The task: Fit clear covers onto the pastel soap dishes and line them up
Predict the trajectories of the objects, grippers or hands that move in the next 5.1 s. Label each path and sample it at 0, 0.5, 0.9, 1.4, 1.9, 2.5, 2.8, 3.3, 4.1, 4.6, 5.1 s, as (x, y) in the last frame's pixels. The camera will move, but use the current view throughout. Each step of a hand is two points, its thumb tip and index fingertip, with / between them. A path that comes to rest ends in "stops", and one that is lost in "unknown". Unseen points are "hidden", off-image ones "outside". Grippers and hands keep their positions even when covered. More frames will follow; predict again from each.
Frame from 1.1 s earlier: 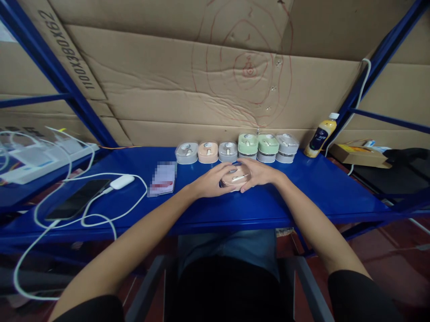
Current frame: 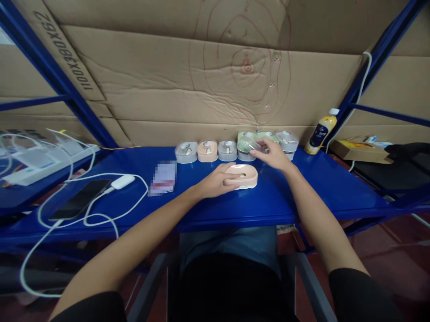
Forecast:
peach soap dish: (241, 176) (219, 161) (231, 163) (242, 176) (241, 177) (238, 175) (238, 176) (237, 176) (234, 177) (229, 167) (226, 139)
clear soap dish cover: (254, 145) (259, 155) (259, 153) (253, 148) (241, 168) (238, 171) (238, 171) (237, 172) (234, 173) (229, 162) (225, 135)
left hand: (238, 187)/(243, 177) (220, 168)/(214, 166) (231, 174)/(228, 170) (237, 188)/(241, 165) (240, 193)/(230, 156) (240, 192)/(232, 160) (240, 192)/(233, 162) (238, 193)/(231, 166) (235, 192)/(231, 164) (226, 176)/(225, 153) (235, 139)/(215, 133)
right hand: (248, 152)/(253, 144) (249, 151)/(252, 149) (250, 149)/(252, 149) (247, 151)/(249, 148) (243, 182)/(239, 163) (239, 186)/(229, 165) (239, 186)/(228, 166) (238, 187)/(227, 166) (233, 190)/(226, 164) (253, 145)/(242, 148) (282, 129)/(266, 140)

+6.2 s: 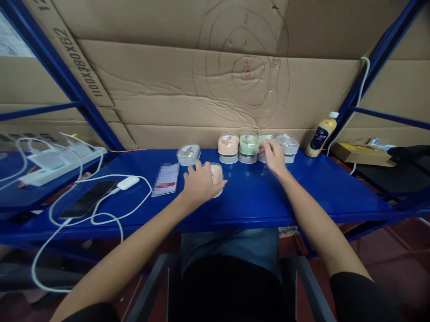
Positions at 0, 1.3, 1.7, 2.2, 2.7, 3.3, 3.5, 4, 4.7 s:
peach soap dish: (215, 179) (227, 166) (215, 167) (234, 176) (233, 177) (233, 177) (233, 177) (234, 176) (209, 171)
clear soap dish cover: (215, 173) (256, 158) (254, 165) (257, 156) (234, 171) (234, 172) (234, 173) (234, 170) (209, 167)
left hand: (221, 179)/(210, 169) (223, 172)/(226, 171) (219, 174)/(213, 172) (235, 189)/(233, 174) (238, 192)/(231, 159) (240, 191)/(229, 155) (240, 189)/(230, 156) (237, 190)/(231, 164) (208, 183)/(206, 164)
right hand: (261, 139)/(257, 151) (251, 164)/(254, 157) (257, 176)/(254, 164) (249, 164)/(252, 152) (236, 189)/(227, 165) (235, 190)/(226, 166) (235, 189)/(226, 166) (237, 185)/(232, 163) (247, 152)/(245, 162)

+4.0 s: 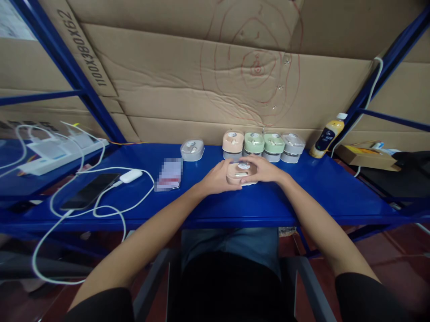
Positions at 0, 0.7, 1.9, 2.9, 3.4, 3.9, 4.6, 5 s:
peach soap dish: (241, 174) (216, 168) (215, 150) stops
clear soap dish cover: (241, 168) (216, 163) (215, 145) stops
grey soap dish: (192, 150) (192, 150) (192, 150) (194, 150) (212, 173) (246, 173) (242, 168) (230, 166)
clear soap dish cover: (192, 146) (192, 146) hidden (193, 146) (210, 168) (243, 170) (261, 156) (263, 162)
left hand: (241, 189)/(236, 161) (212, 180)/(211, 160) (212, 158)/(210, 142) (203, 159)/(195, 147) (225, 189)/(218, 173) (242, 189)/(244, 161) (238, 177)/(239, 173) (227, 171)/(223, 169)
right hand: (241, 183)/(236, 161) (253, 151)/(250, 161) (246, 158)/(247, 169) (245, 159)/(246, 169) (243, 164)/(242, 166) (240, 188)/(233, 162) (255, 161)/(260, 155) (257, 169)/(262, 161)

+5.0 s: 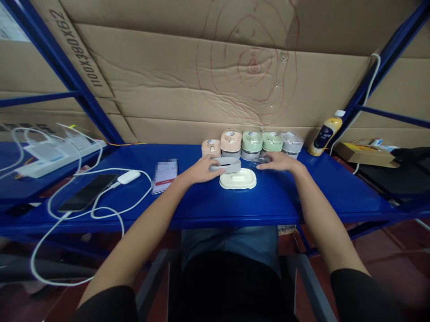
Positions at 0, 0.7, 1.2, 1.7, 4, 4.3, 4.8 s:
peach soap dish: (211, 148) (211, 148) (211, 148) (211, 148) (192, 155) (188, 155) (188, 155)
grey soap dish: (226, 165) (240, 175) (240, 175) (238, 175) (189, 140) (192, 141) (186, 140)
clear soap dish cover: (261, 161) (259, 157) (240, 169) (238, 171) (189, 135) (191, 134) (186, 135)
grey soap dish: (292, 142) (292, 142) (292, 142) (292, 142) hidden (269, 142) (284, 127)
clear soap dish cover: (292, 138) (292, 138) (292, 138) (292, 138) hidden (269, 137) (285, 122)
grey soap dish with cover: (292, 155) (292, 155) (292, 155) (292, 155) hidden (269, 150) (269, 150)
left hand: (225, 170)/(221, 169) (239, 186)/(239, 173) (239, 192)/(234, 155) (239, 189)/(239, 162) (181, 131)/(178, 137) (185, 129)/(177, 130) (236, 153)/(234, 149)
right hand: (255, 167)/(260, 159) (253, 164)/(258, 154) (239, 185)/(233, 163) (236, 188)/(228, 164) unknown

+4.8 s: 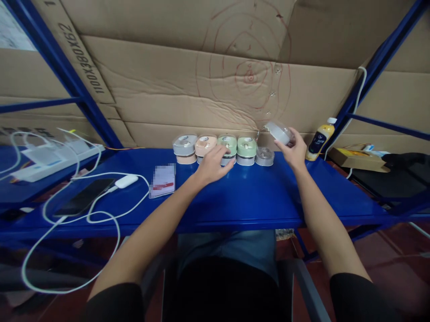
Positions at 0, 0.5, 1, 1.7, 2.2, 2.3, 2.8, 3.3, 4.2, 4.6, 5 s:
grey soap dish: (279, 133) (239, 167) (244, 177) (242, 178) (228, 169) (228, 168) (243, 179) (244, 179) (262, 183) (290, 165) (279, 156)
clear soap dish cover: (279, 129) (239, 162) (244, 172) (271, 168) (271, 172) (271, 173) (270, 169) (248, 170) (263, 178) (290, 160) (279, 151)
left hand: (233, 158)/(231, 154) (235, 173)/(235, 161) (244, 193)/(240, 160) (241, 187)/(242, 181) (228, 173)/(222, 174) (227, 174)/(220, 174) (241, 189)/(237, 180) (246, 193)/(239, 156) (246, 186)/(238, 160) (246, 183)/(240, 162) (240, 166)/(243, 150)
right hand: (273, 142)/(284, 127) (254, 179)/(243, 158) (244, 189)/(235, 164) (265, 173)/(262, 164) unknown

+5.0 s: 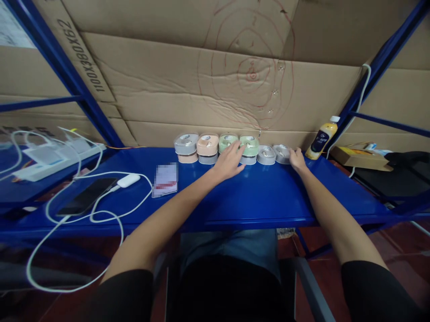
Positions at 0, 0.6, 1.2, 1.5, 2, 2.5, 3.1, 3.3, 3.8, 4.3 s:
green soap dish: (250, 146) (254, 155) (243, 179) (239, 181) (234, 168) (234, 171) (245, 181) (244, 182) (243, 182) (241, 182)
clear soap dish cover: (250, 140) (254, 149) (244, 173) (245, 167) (266, 170) (268, 165) (247, 172) (244, 176) (243, 178) (241, 178)
left hand: (243, 165)/(245, 149) (249, 165)/(261, 154) (235, 191)/(243, 169) (238, 194)/(237, 161) (231, 175)/(231, 175) (232, 178)/(230, 177) (242, 196)/(233, 155) (241, 197)/(233, 154) (242, 198)/(236, 160) (234, 196)/(237, 166)
right hand: (289, 148)/(294, 147) (302, 144)/(299, 145) (240, 191)/(237, 166) (240, 180)/(241, 160) (262, 180)/(262, 168) (260, 173)/(261, 163) (239, 187)/(237, 165) (237, 191)/(235, 169) (241, 195)/(232, 170) (246, 199)/(235, 169)

